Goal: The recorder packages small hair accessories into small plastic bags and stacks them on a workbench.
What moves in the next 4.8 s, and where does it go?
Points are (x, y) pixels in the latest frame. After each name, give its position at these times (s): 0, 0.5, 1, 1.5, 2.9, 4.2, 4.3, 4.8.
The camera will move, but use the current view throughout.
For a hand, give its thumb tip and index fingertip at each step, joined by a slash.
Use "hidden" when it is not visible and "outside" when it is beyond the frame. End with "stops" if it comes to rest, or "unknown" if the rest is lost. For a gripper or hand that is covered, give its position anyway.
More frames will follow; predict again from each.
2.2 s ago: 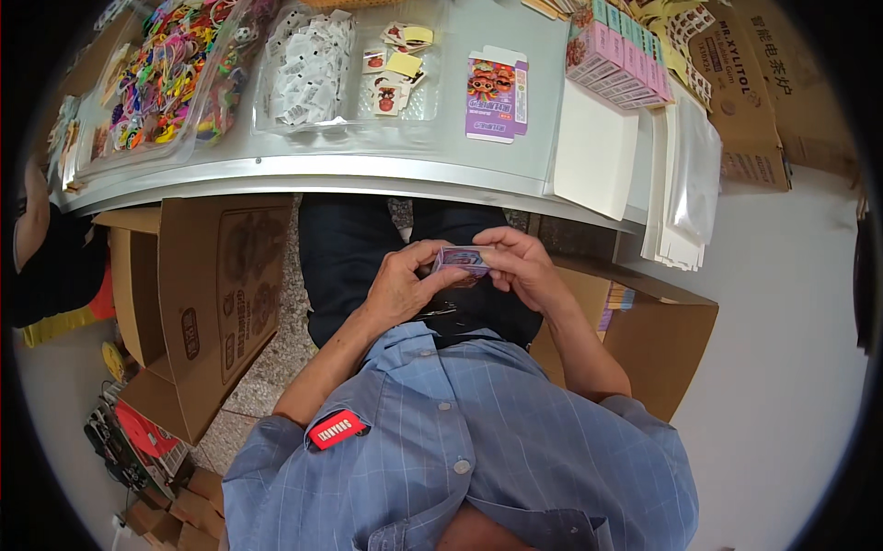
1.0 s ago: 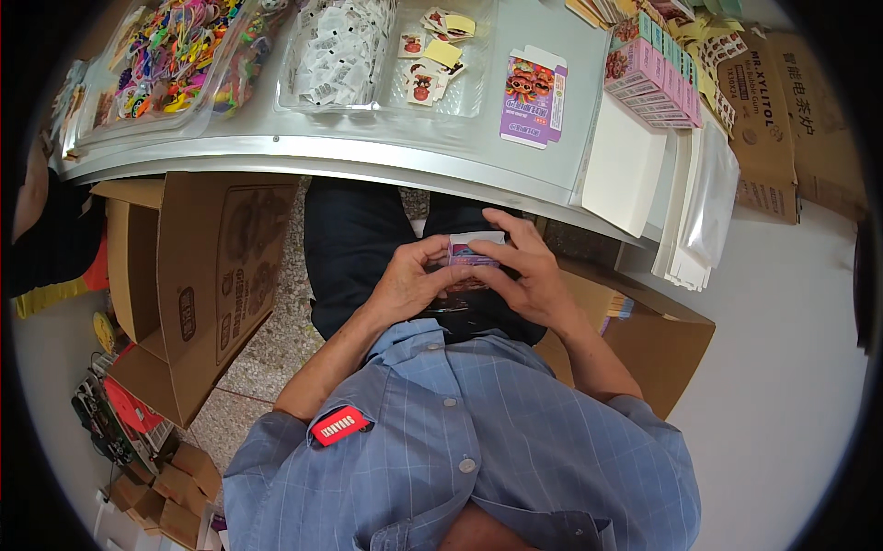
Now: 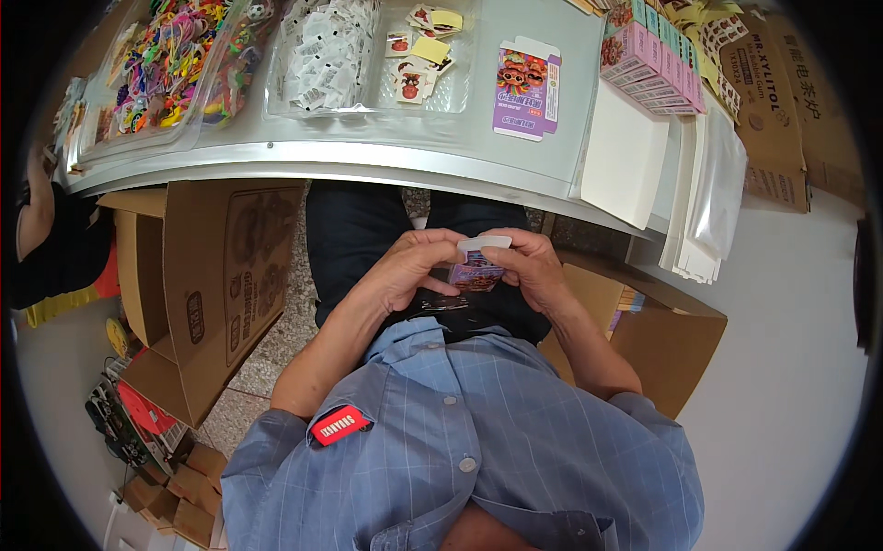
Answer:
purple cartoon blind box: (476, 267) (478, 268) (476, 270) (473, 269) (627, 139) stops
purple cartoon blind box: (526, 90) (526, 90) (526, 90) (526, 90) (526, 90) (426, 251) (415, 253) (434, 255)
left hand: (460, 248)/(475, 247) (465, 252)/(474, 239) (465, 253)/(472, 243) (462, 261)/(469, 251) (501, 228)/(500, 201) (447, 297)/(469, 212) (440, 298)/(460, 218) (456, 280)/(451, 243)
right hand: (490, 252)/(480, 243) (502, 258)/(493, 246) (499, 254)/(492, 247) (497, 264)/(490, 254) (670, 170)/(682, 152) (446, 281)/(444, 264) (469, 270)/(476, 232) (450, 268)/(454, 248)

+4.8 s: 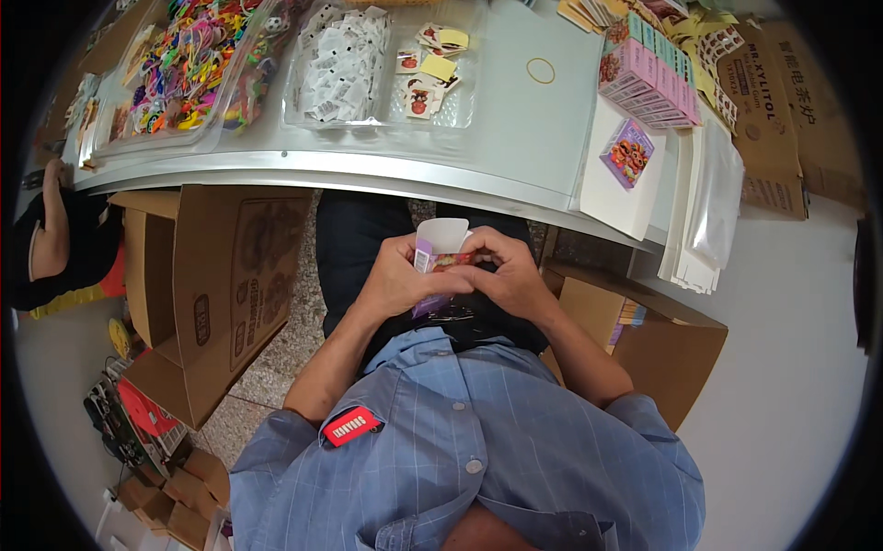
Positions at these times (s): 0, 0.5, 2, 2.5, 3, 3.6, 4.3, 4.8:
purple cartoon blind box: (439, 264) (405, 257) (411, 288) (408, 291) (407, 289) (407, 288) (406, 288) (346, 251)
left hand: (460, 289)/(455, 254) (400, 253)/(369, 230) (394, 275)/(398, 260) (387, 274)/(396, 262) (384, 263)/(392, 257) (386, 271)/(391, 261) (399, 288)/(395, 268) (336, 241)/(364, 219)
right hand: (455, 278)/(459, 258) (414, 243)/(418, 211) (420, 262)/(412, 259) (422, 266)/(412, 262) (420, 262)/(412, 257) (419, 266)/(413, 258) (427, 284)/(415, 263) (411, 286)/(397, 281)

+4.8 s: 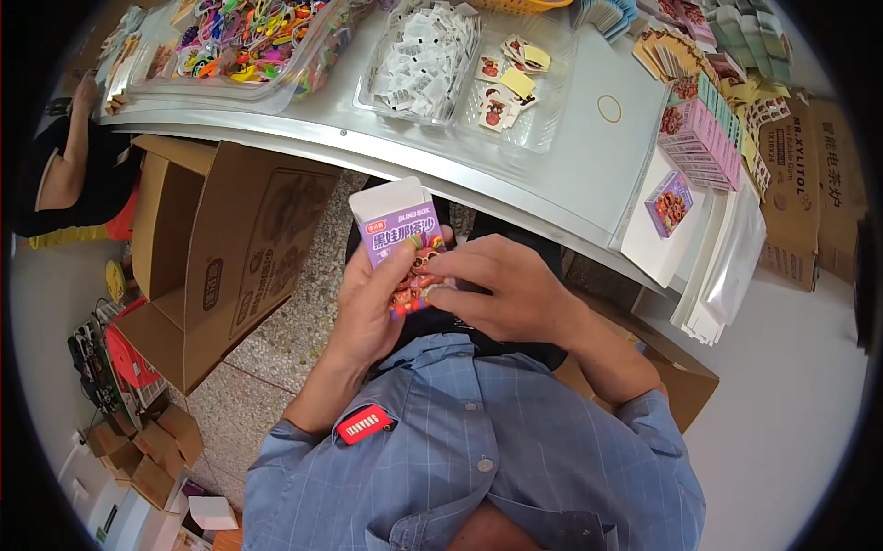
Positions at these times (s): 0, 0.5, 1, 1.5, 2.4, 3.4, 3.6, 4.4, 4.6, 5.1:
purple cartoon blind box: (404, 251) (410, 232) (410, 201) (414, 197) (400, 169) (463, 222) (455, 218) (453, 209) (459, 208) (447, 200)
purple card with green label: hidden hidden outside outside outside (485, 149) (467, 147) (476, 139) (475, 169) (451, 176)
purple card with green label: hidden hidden outside outside outside (558, 167) (587, 154) (506, 60) stops
left hand: (390, 236)/(419, 218) (408, 221)/(410, 212) (419, 208)/(403, 184) (423, 202)/(410, 181) (410, 174)/(396, 154) (475, 235)/(453, 185) (463, 228)/(441, 182) (462, 226)/(444, 181) (463, 226)/(447, 181) (450, 213)/(437, 178)
right hand: (459, 296)/(451, 291) (536, 2)/outside outside outside outside (496, 138)/(556, 118) (536, 120)/(574, 111) (509, 119)/(507, 116) (508, 157)/(505, 145) (562, 59)/(568, 44)

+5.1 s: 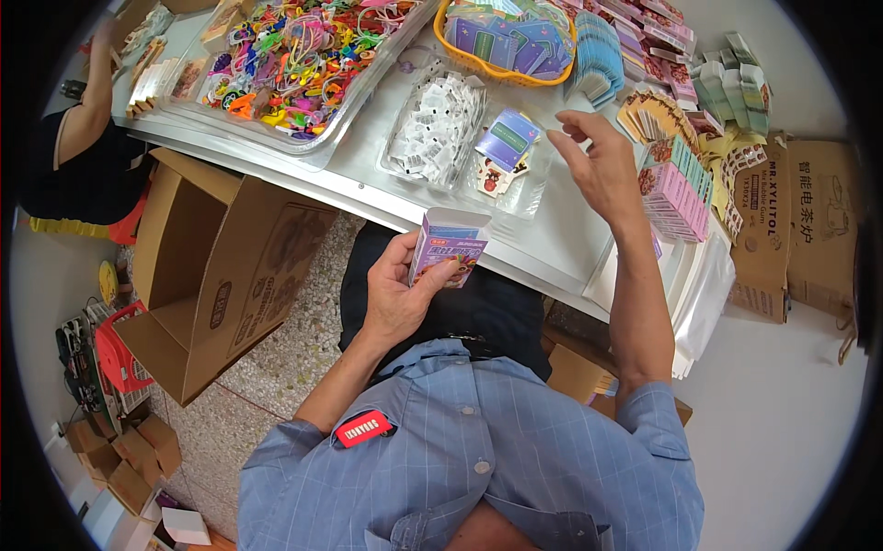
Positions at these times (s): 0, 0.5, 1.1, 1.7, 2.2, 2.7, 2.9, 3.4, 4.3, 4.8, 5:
purple cartoon blind box: (448, 255) (441, 254) (443, 259) (420, 250) (406, 235) (427, 252) (426, 250) (427, 239) (408, 239) stops
purple card with green label: (453, 234) (443, 233) (444, 246) (419, 231) (405, 215) (416, 219) (420, 221) (431, 225) (408, 223) stops
small cartoon sticker: hidden hidden hidden hidden hidden (498, 175) (510, 167) (454, 208) hidden hidden hidden
small white sachet: hidden hidden hidden hidden hidden hidden hidden hidden (459, 130) (451, 104) (467, 98)
left hand: (450, 266)/(441, 235) (445, 265)/(434, 234) (448, 281)/(438, 246) (425, 267)/(417, 243) (412, 252)/(404, 227) (425, 269)/(414, 237) (425, 268)/(414, 235) (429, 258)/(421, 226) (411, 258)/(402, 228) unknown
right hand: (554, 135)/(560, 120) (507, 150)/(526, 106) (505, 158)/(517, 101) (531, 153)/(533, 120) (509, 186)/(504, 171) (511, 175)/(508, 166) (525, 170)/(521, 158) (478, 216)/(469, 205) (446, 139)/(448, 121) (463, 110)/(466, 108) (480, 101)/(481, 101)

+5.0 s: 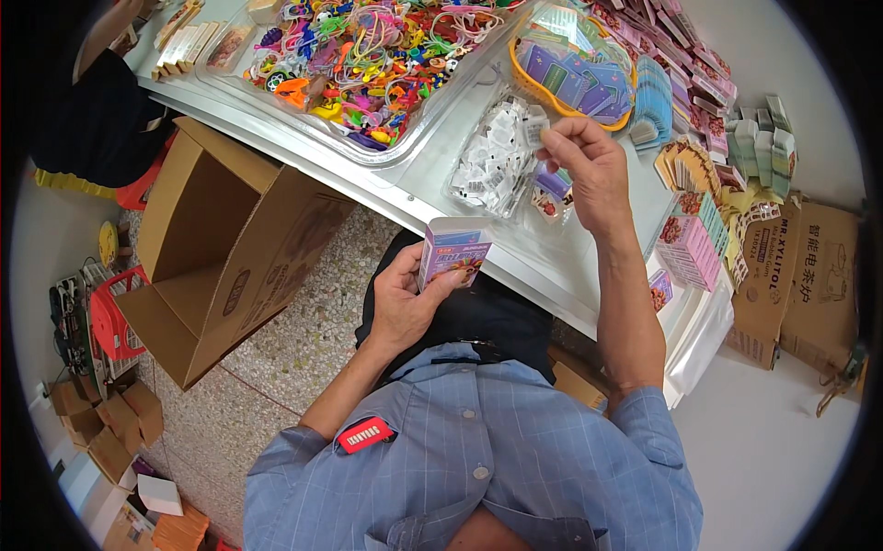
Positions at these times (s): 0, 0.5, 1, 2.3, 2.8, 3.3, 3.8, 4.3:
purple cartoon blind box: (454, 256) (465, 256) (472, 262) (490, 299) (439, 284) (436, 269) stops
purple card with green label: (457, 238) (466, 238) (477, 246) (492, 281) (438, 264) (434, 249) (436, 256) (440, 253)
small white sachet: (534, 131) (500, 222) (505, 233) hidden hidden hidden hidden hidden
left hand: (457, 275)/(449, 244) (466, 275)/(459, 244) (474, 282)/(469, 252) (487, 319)/(465, 256) (440, 303)/(413, 253) (436, 290)/(413, 241) (436, 297)/(410, 248) (441, 295)/(417, 244)
right hand: (547, 137)/(546, 137) (521, 232)/(523, 224) (525, 239)/(526, 231) (571, 253)/(574, 245) (371, 73)/(401, 48) (432, 37)/(436, 34) (387, 16)/(378, 5) outside

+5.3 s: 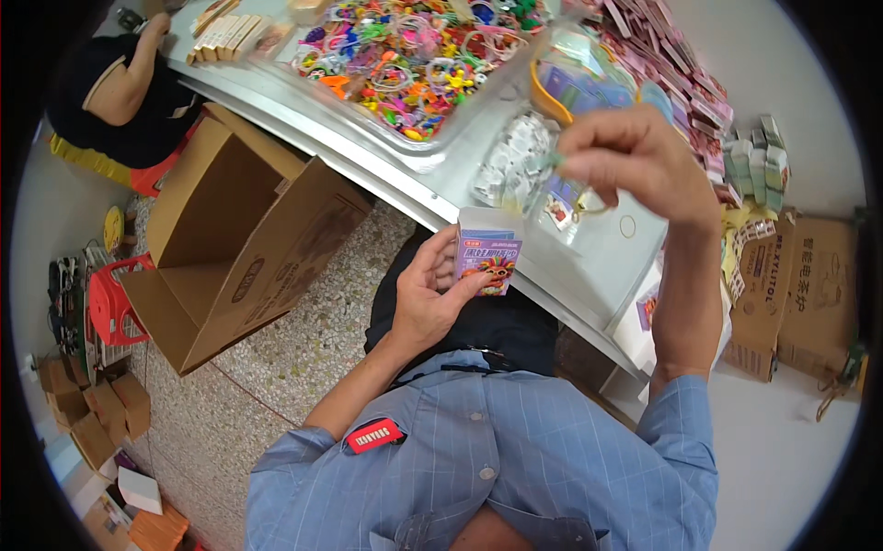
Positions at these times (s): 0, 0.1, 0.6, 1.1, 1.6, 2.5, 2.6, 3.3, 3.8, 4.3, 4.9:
purple cartoon blind box: (487, 258) (514, 266) (556, 303) (551, 305) (549, 313) (540, 331) (541, 338) (529, 356) stops
purple card with green label: (487, 236) (512, 247) (537, 270) (559, 291) hidden hidden hidden hidden hidden hidden hidden
green hair tie: (531, 179) (551, 253) (591, 286) hidden hidden hidden hidden hidden hidden hidden hidden
yellow hair tie with charm: (586, 205) (597, 265) (627, 304) (616, 309) (571, 295) (549, 328) (542, 331) (535, 350) (531, 353) hidden hidden
left hand: (485, 279)/(463, 228) (508, 289)/(492, 235) (546, 321)/(545, 272) (542, 323)/(541, 275) (542, 331)/(542, 286) (532, 347)/(534, 319) (533, 350)/(533, 325) (527, 340)/(536, 338) (525, 345)/(532, 339) stops
right hand: (567, 154)/(567, 163) (578, 244)/(575, 239) (613, 291)/(612, 280) (610, 294)/(608, 275) (590, 310)/(588, 287) (575, 348)/(580, 324) (596, 346)/(594, 334) (547, 354)/(543, 344) (539, 351)/(535, 341) (545, 359)/(542, 347) (544, 354)/(542, 345)

